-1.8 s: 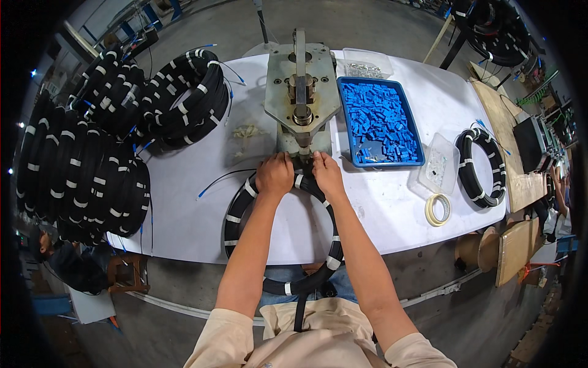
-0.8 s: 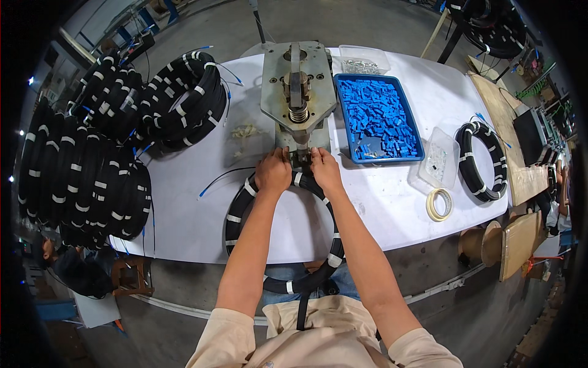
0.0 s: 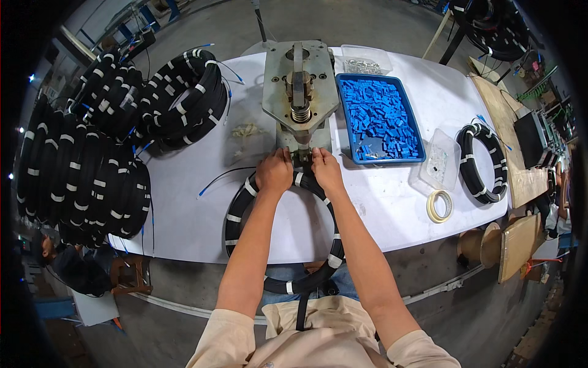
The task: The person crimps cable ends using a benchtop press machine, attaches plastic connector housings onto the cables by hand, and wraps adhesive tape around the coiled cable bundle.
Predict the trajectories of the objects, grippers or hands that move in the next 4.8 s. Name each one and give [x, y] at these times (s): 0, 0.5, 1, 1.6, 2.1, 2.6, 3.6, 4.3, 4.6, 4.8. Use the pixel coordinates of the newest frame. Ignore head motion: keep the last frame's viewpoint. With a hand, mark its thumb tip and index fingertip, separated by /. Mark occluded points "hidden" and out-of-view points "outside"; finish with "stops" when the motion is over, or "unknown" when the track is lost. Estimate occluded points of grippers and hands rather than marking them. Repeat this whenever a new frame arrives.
black cable coil with white tape bands: [285, 233] [285, 233] [285, 233] [284, 233] [285, 233] [284, 232] [303, 246] [362, 232] stops
left hand: [287, 148]/[283, 157] [286, 150]/[283, 156] [286, 150]/[283, 157] [286, 150]/[282, 157] [286, 151]/[283, 159] [285, 150]/[282, 157] [282, 172]/[279, 182] [362, 159]/[359, 165] [363, 166]/[362, 164] [357, 166]/[358, 163]
right hand: [314, 148]/[312, 160] [314, 148]/[312, 158] [314, 148]/[312, 160] [314, 148]/[311, 160] [315, 148]/[312, 161] [314, 147]/[311, 159] [305, 172]/[310, 174] [378, 158]/[376, 163] [382, 156]/[378, 163] [377, 149]/[379, 151]

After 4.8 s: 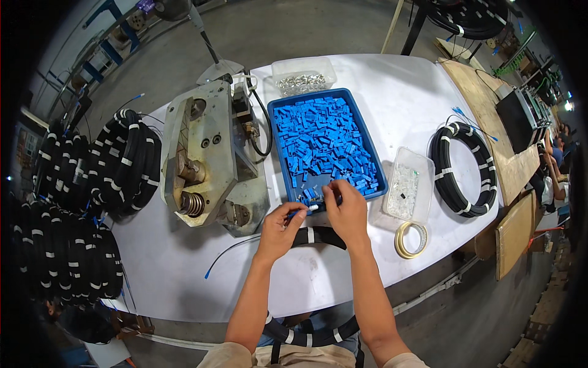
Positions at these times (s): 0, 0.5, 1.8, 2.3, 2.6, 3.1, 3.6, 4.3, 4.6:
blue plastic connector housing: hidden hidden [312, 202] [315, 201] [315, 201] [314, 205] [317, 204] [311, 209] [304, 214]
left hand: [304, 214]/[306, 210] [293, 200]/[295, 197] [296, 204]/[297, 202] [298, 205]/[299, 202] [297, 205]/[298, 201] [296, 208]/[298, 201] [297, 208]/[300, 201] [295, 210]/[298, 204] [291, 214]/[294, 208]
right hand: [326, 190]/[330, 192] [309, 190]/[307, 172] [319, 207]/[314, 195] [314, 207]/[315, 197] [314, 209]/[317, 196] [314, 212]/[317, 200] [315, 210]/[317, 199] [312, 213]/[315, 204] [307, 219]/[309, 211]

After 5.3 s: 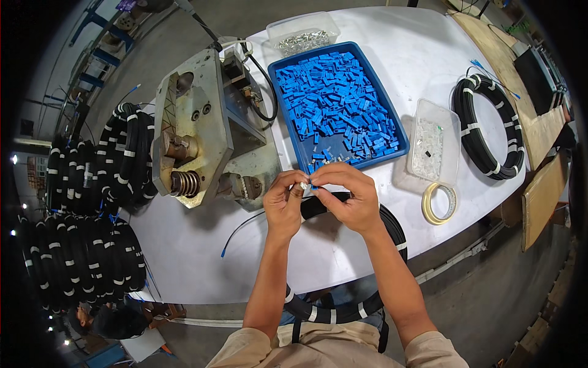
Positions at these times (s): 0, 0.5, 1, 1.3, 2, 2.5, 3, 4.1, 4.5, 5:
blue plastic connector housing: [314, 187] [315, 186] [315, 185] [314, 183] [318, 183] [318, 180] [316, 181] [324, 167] stops
left hand: [302, 183]/[305, 179] [303, 183]/[306, 177] [304, 183]/[307, 178] [305, 183]/[308, 177] [306, 182]/[308, 175] [306, 181]/[309, 174] [308, 181]/[309, 173] [311, 182]/[309, 180] stops
right hand: [318, 192]/[316, 180] [317, 192]/[320, 168] [317, 191]/[320, 169] [317, 190]/[319, 173] [321, 189]/[318, 174] [321, 187]/[318, 173] [320, 187]/[318, 172] [320, 171]/[316, 167] stops

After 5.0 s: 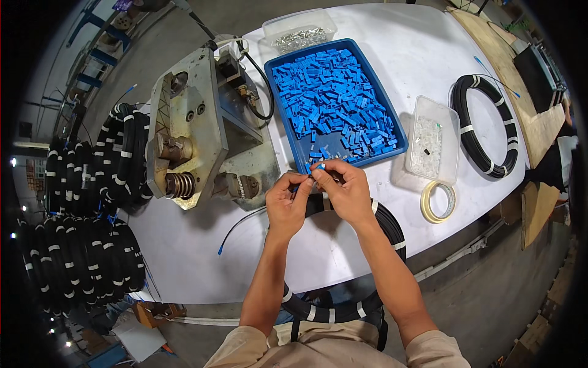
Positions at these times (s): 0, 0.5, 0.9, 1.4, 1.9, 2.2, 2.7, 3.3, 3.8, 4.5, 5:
blue plastic connector housing: [321, 167] [324, 160] [319, 161] [314, 172] [311, 174] [311, 172] [313, 172] [311, 175] [310, 177] [310, 182] [320, 173]
left hand: [309, 182]/[308, 179] [311, 181]/[299, 161] [305, 181]/[302, 173] [307, 182]/[305, 173] [310, 183]/[306, 175] [307, 182]/[303, 174] [306, 183]/[303, 178] [303, 184]/[302, 179] [305, 184]/[304, 181] [306, 186]/[306, 179] [287, 206]/[279, 195]
right hand: [314, 171]/[313, 169] [320, 164]/[316, 162] [319, 163]/[316, 160] [318, 165]/[319, 167] [316, 166]/[316, 170] [318, 163]/[317, 168] [319, 160]/[320, 171] [316, 165]/[315, 173] [313, 167]/[312, 174] [304, 190]/[313, 183] [312, 178]/[319, 173]

